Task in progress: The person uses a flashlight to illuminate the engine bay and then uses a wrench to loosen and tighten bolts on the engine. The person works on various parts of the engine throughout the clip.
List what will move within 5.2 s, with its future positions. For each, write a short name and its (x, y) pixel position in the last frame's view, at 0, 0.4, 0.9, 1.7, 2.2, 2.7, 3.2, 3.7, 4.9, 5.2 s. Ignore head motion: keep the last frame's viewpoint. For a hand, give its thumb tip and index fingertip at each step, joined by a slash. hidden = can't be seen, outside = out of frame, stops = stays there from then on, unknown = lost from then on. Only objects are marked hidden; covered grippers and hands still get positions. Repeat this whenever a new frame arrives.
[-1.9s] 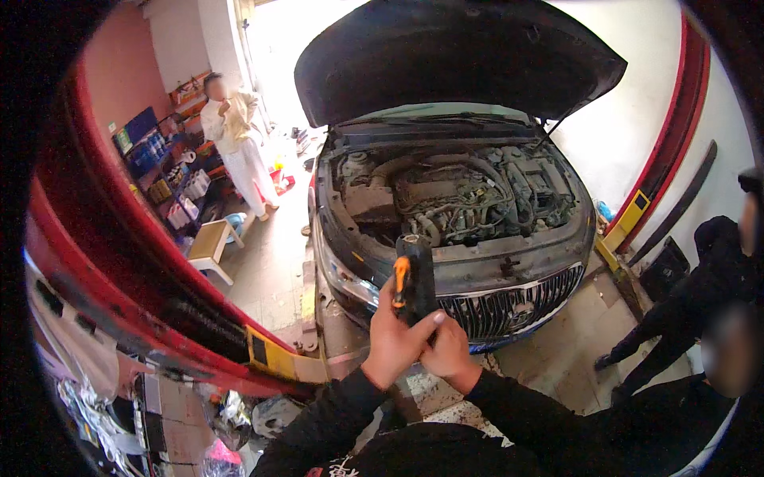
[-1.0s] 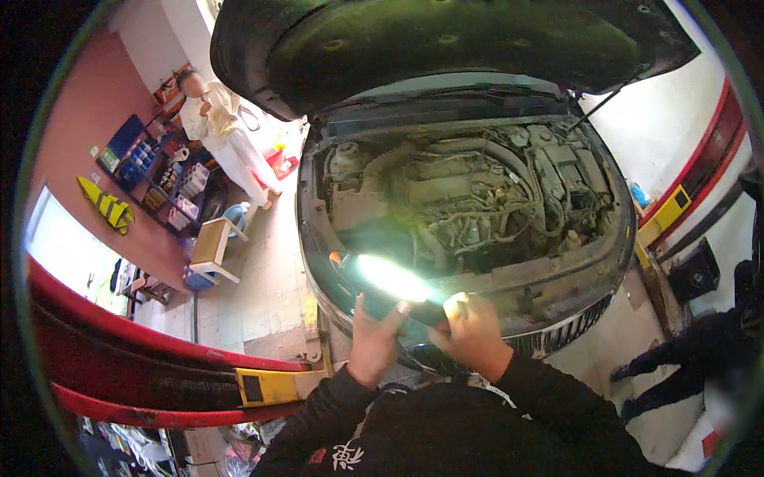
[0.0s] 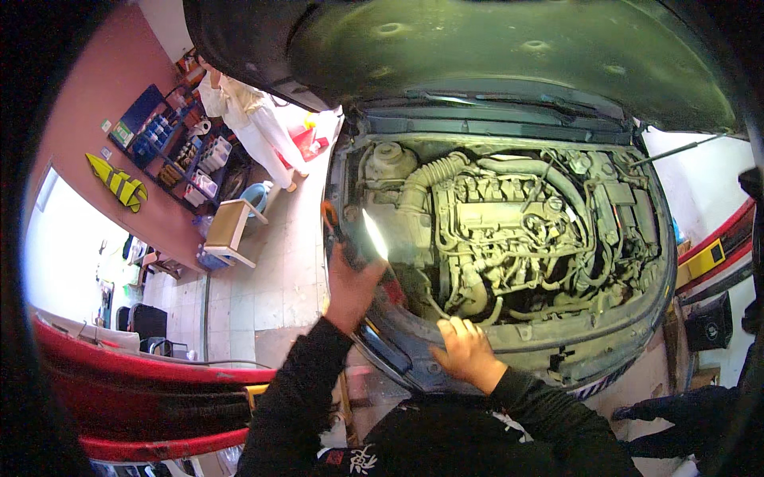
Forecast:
LED work flashlight with orange hook: (368, 244) (338, 150) (352, 133) (360, 130) stops
orange and black screwdriver: hidden hidden hidden hidden hidden (440, 384) (437, 385) (432, 384) (473, 228) (446, 232)
left hand: (382, 258)/(367, 237) (351, 160)/(342, 143) (355, 144)/(355, 133) (368, 133)/(359, 123) (367, 134)/(364, 121) (374, 140)/(365, 126) (367, 128)/(354, 128) (362, 130)/(358, 133) (447, 213)/(446, 208) (430, 214)/(430, 204)
right hand: (432, 349)/(442, 324) (429, 354)/(439, 336) (438, 374)/(449, 362) (439, 382)/(449, 370) (440, 387)/(450, 375) (436, 386)/(446, 376) (433, 387)/(443, 376) (432, 385)/(441, 376) (489, 238)/(493, 232) (536, 188)/(537, 196)

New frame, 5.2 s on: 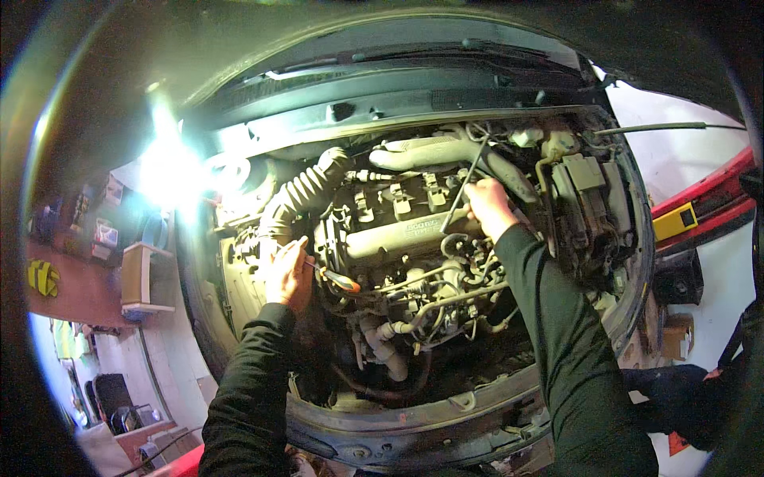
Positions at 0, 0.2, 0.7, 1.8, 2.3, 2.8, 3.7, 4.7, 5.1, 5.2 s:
metal T-handle socket wrench: (469, 176) (469, 177) (452, 170) (386, 168) (385, 165) (382, 168) (436, 166) (419, 160) (449, 155) (467, 153)
right hand: (464, 186)/(467, 197) (459, 175)/(462, 184) (438, 175)/(438, 180) (373, 175)/(378, 161) (372, 172)/(375, 162) (371, 170)/(377, 160) (424, 164)/(437, 169) (410, 168)/(416, 170) (441, 140)/(451, 147) (458, 137)/(467, 145)

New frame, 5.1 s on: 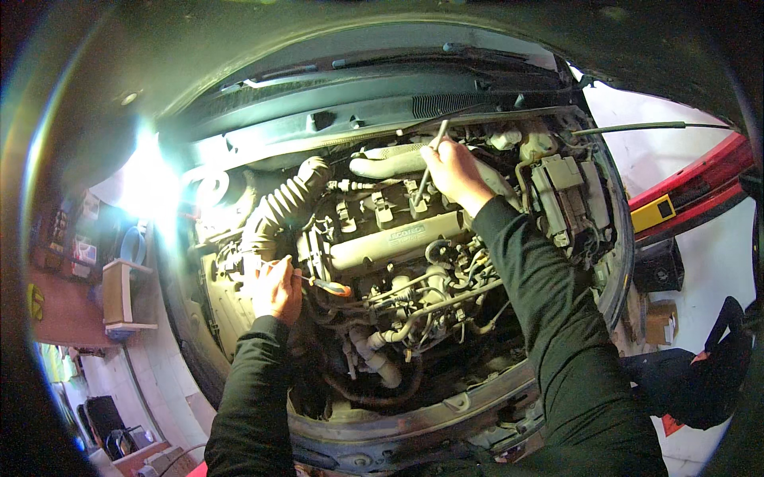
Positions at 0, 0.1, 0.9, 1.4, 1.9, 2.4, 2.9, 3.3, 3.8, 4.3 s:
metal T-handle socket wrench: (431, 161) (449, 158) (452, 159) (453, 159) (445, 165) (437, 154) (448, 154) (444, 160) (448, 163) (448, 164)
orange and black screwdriver: (328, 286) (329, 286) (328, 285) (329, 285) (328, 285) (330, 285) (332, 285) (329, 285) (331, 273) (349, 301)
left hand: (295, 272)/(291, 258) (294, 273)/(291, 258) (294, 273)/(289, 260) (295, 273)/(289, 261) (296, 274)/(289, 261) (294, 274)/(288, 262) (293, 274)/(287, 263) (295, 273)/(289, 260) (296, 266)/(289, 262) (308, 276)/(308, 256)
right hand: (423, 147)/(432, 152) (440, 143)/(448, 150) (441, 156)/(451, 162) (483, 122)/(470, 124) (449, 113)/(458, 124) (432, 137)/(425, 134) (434, 144)/(448, 148) (433, 160)/(447, 160) (438, 162)/(453, 165) (438, 157)/(454, 160)

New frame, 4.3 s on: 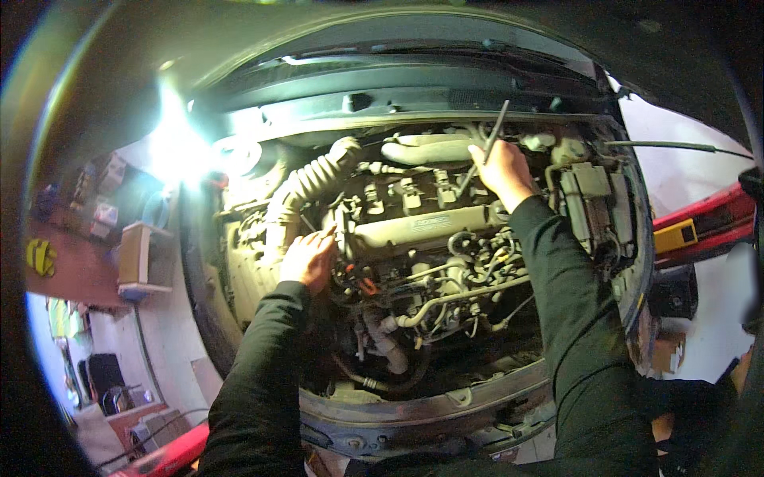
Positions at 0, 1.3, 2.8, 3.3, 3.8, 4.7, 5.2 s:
metal T-handle socket wrench: (480, 159) (483, 162) (517, 170) (519, 166) (517, 161) (518, 161) (511, 154)
left hand: (329, 253)/(332, 233) (345, 251)/(348, 240) (331, 244)/(338, 229) stops
right hand: (471, 150)/(486, 155) (472, 158)/(485, 164) (519, 150)/(530, 157) (520, 134)/(522, 143) (547, 130)/(529, 125) (552, 134)/(534, 128) (536, 120)/(524, 122)

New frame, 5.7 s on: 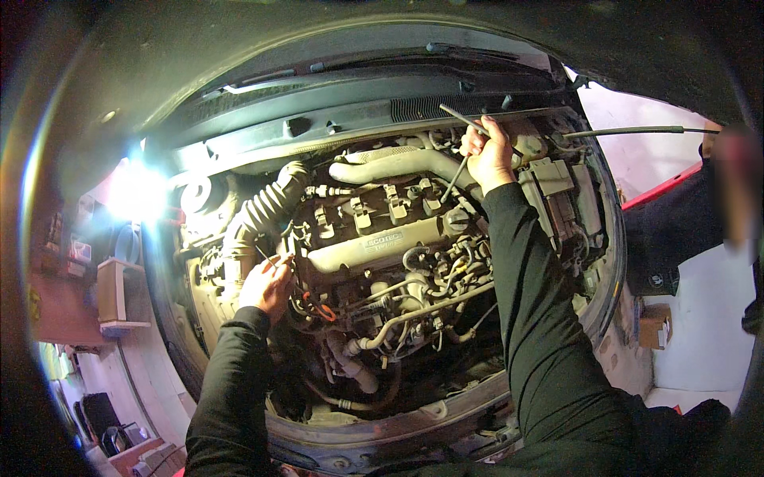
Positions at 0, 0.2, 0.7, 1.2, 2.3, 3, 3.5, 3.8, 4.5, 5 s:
metal T-handle socket wrench: (466, 159) (464, 157) (449, 154) (460, 159) (461, 157) (463, 158) stops
right hand: (483, 115)/(477, 126) (482, 121)/(468, 131) (442, 128)/(453, 111) (447, 117)/(470, 121) (449, 147)/(466, 160) (460, 149)/(471, 155) (461, 150)/(475, 159) (456, 157)/(463, 163) (462, 152)/(474, 159) (460, 152)/(474, 159)

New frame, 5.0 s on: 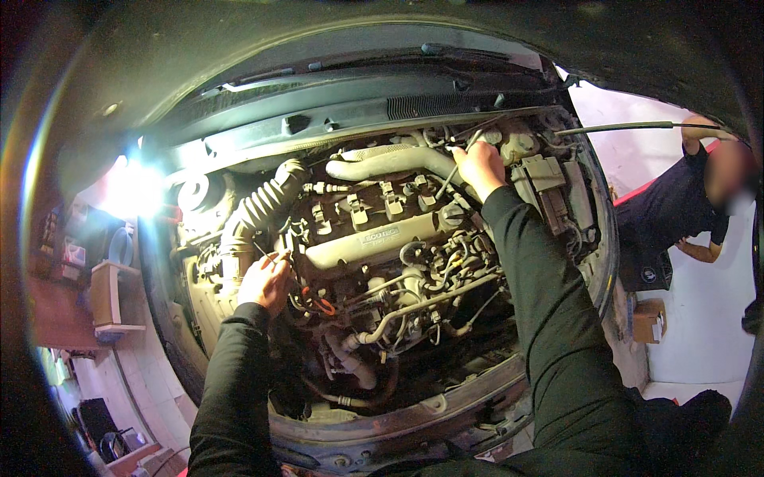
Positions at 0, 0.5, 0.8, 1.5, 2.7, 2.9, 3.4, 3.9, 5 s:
metal T-handle socket wrench: (462, 159) (462, 152) (463, 152) (453, 153) (427, 159) stops
right hand: (455, 149)/(468, 156) (450, 147)/(460, 155) (449, 144)/(460, 154) (447, 137)/(455, 148) (417, 152)/(429, 159) (416, 153)/(423, 160) (416, 154)/(428, 159) stops

